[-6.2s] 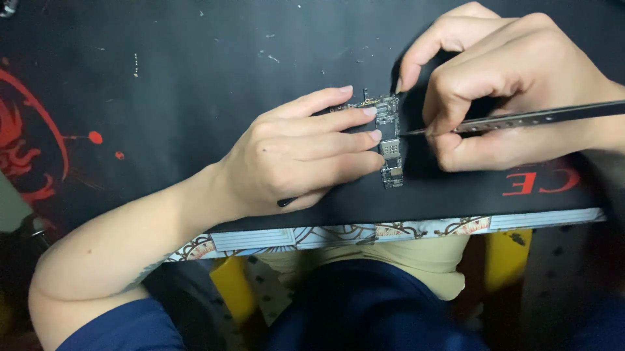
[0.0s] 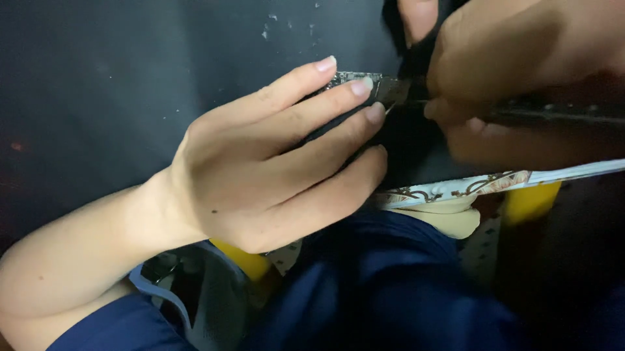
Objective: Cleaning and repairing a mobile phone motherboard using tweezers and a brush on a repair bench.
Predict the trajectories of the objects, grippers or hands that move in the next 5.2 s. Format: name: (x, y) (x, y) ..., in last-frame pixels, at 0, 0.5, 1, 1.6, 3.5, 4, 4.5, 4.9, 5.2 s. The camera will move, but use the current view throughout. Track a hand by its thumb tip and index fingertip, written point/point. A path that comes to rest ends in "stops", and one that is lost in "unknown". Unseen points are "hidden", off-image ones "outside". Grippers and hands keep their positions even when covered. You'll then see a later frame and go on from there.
small narrow phone motherboard: (379, 92) (376, 91) (376, 126) (342, 122) (347, 129) (374, 139) (438, 143) (403, 149) (401, 152)
perforated metal tweezers: hidden hidden outside (620, 85) (515, 288) (604, 50) outside hidden hidden
thin black-handled precision tool: hidden hidden (242, 265) (233, 254) (232, 256) (232, 293) (238, 274) (243, 259) (253, 252)
left hand: (369, 153)/(372, 156) (364, 148)/(362, 155) (346, 183)/(346, 180) (331, 195)/(335, 180) (335, 187)/(334, 172) (350, 206)/(342, 200) (417, 207)/(408, 192) (358, 204)/(374, 189) (355, 194)/(376, 186)

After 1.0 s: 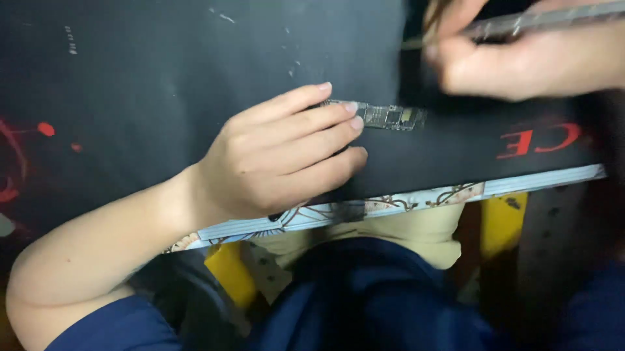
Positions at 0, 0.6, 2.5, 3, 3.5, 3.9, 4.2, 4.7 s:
small narrow phone motherboard: (375, 116) (353, 114) (356, 118) (375, 118) (413, 120) (392, 123) (391, 126) (396, 116)
perforated metal tweezers: (532, 21) (502, 85) (467, 216) (506, 78) (554, 8) (544, 59) (546, 64) (559, 89)
thin black-handled precision tool: (276, 215) (267, 213) (267, 213) (272, 228) (277, 215) (281, 205) (286, 204) (291, 194)
left hand: (355, 153)/(353, 157) (344, 163)/(346, 157) (347, 158)/(346, 150) (359, 160)/(352, 165) (402, 160)/(396, 156) (364, 158)/(374, 156) (363, 152)/(375, 156) (364, 154)/(380, 144)
right hand: (424, 61)/(463, 75) (375, 123)/(414, 129) (364, 126)/(422, 151) (386, 73)/(403, 56) (433, 32)/(445, 45) (418, 98)/(426, 81) (406, 86)/(412, 73) (423, 119)/(485, 118)

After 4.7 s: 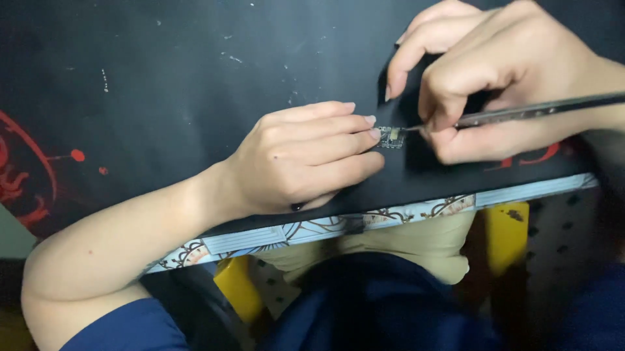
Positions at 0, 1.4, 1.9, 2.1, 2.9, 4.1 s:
perforated metal tweezers: (522, 111) (523, 127) (527, 124) (528, 125) (532, 124) (535, 120)
left hand: (360, 169)/(375, 160) (348, 160)/(373, 161) stops
right hand: (411, 139)/(465, 136) (406, 164)/(448, 154) (409, 162)/(452, 150) (408, 163)/(454, 149) (406, 162)/(453, 153) (410, 161)/(460, 150)

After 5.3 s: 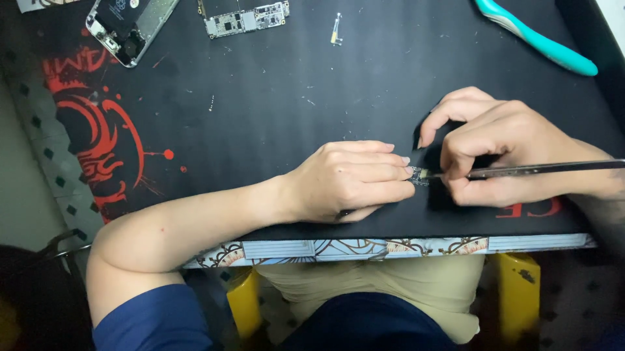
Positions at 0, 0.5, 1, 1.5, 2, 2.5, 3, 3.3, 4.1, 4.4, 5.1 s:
perforated metal tweezers: (529, 170) (523, 176) (528, 171) (525, 174) (526, 172) (527, 171) (518, 150) (519, 162) (484, 139) (486, 140) (493, 143)
thin black-handled precision tool: (345, 213) (345, 212) (345, 212) (345, 212) (345, 212) (345, 212) (351, 213) (348, 215) (359, 211) (382, 224) (357, 210)
left hand: (387, 185)/(408, 190) (389, 185)/(409, 190) (389, 183)/(407, 189) (390, 184)/(411, 190) (389, 185)/(410, 190) (390, 186)/(408, 190) (397, 189)/(408, 190) (397, 190)/(408, 191) (396, 186)/(413, 184) (398, 197)/(412, 194) (397, 190)/(408, 187)
right hand: (437, 188)/(472, 187) (434, 191)/(469, 194) (438, 186)/(472, 184) (437, 188)/(470, 191) (438, 183)/(469, 184) (437, 185)/(473, 187) (434, 143)/(453, 149) (431, 153)/(458, 153) (427, 127)/(432, 117) (428, 125)/(430, 117) (428, 127)/(437, 122)

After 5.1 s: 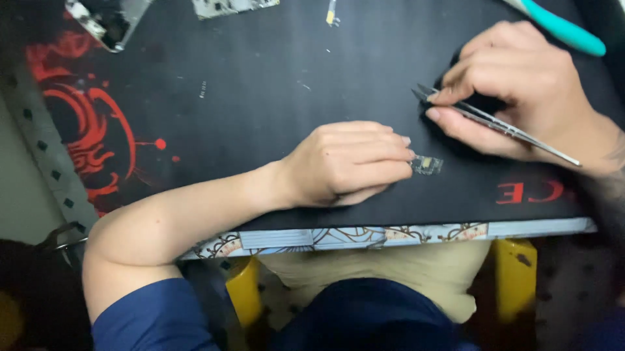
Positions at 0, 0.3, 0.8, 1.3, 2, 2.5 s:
small narrow phone motherboard: (420, 165) (426, 157) (425, 153) (422, 155) (437, 176) (391, 197)
perforated metal tweezers: (496, 125) (535, 131) (547, 146) (536, 149) (515, 134) (560, 102)
thin black-handled precision tool: (356, 196) (345, 190) hidden hidden hidden hidden
left hand: (396, 176)/(408, 172) (401, 165)/(408, 164) (401, 170)/(411, 176) (390, 176)/(410, 177) (413, 205)/(424, 202) (387, 224)/(413, 223)
right hand: (429, 110)/(438, 104) (444, 109)/(459, 115) (450, 165)/(482, 169) (441, 167)/(475, 168) (435, 133)/(449, 130) (446, 114)/(474, 122)

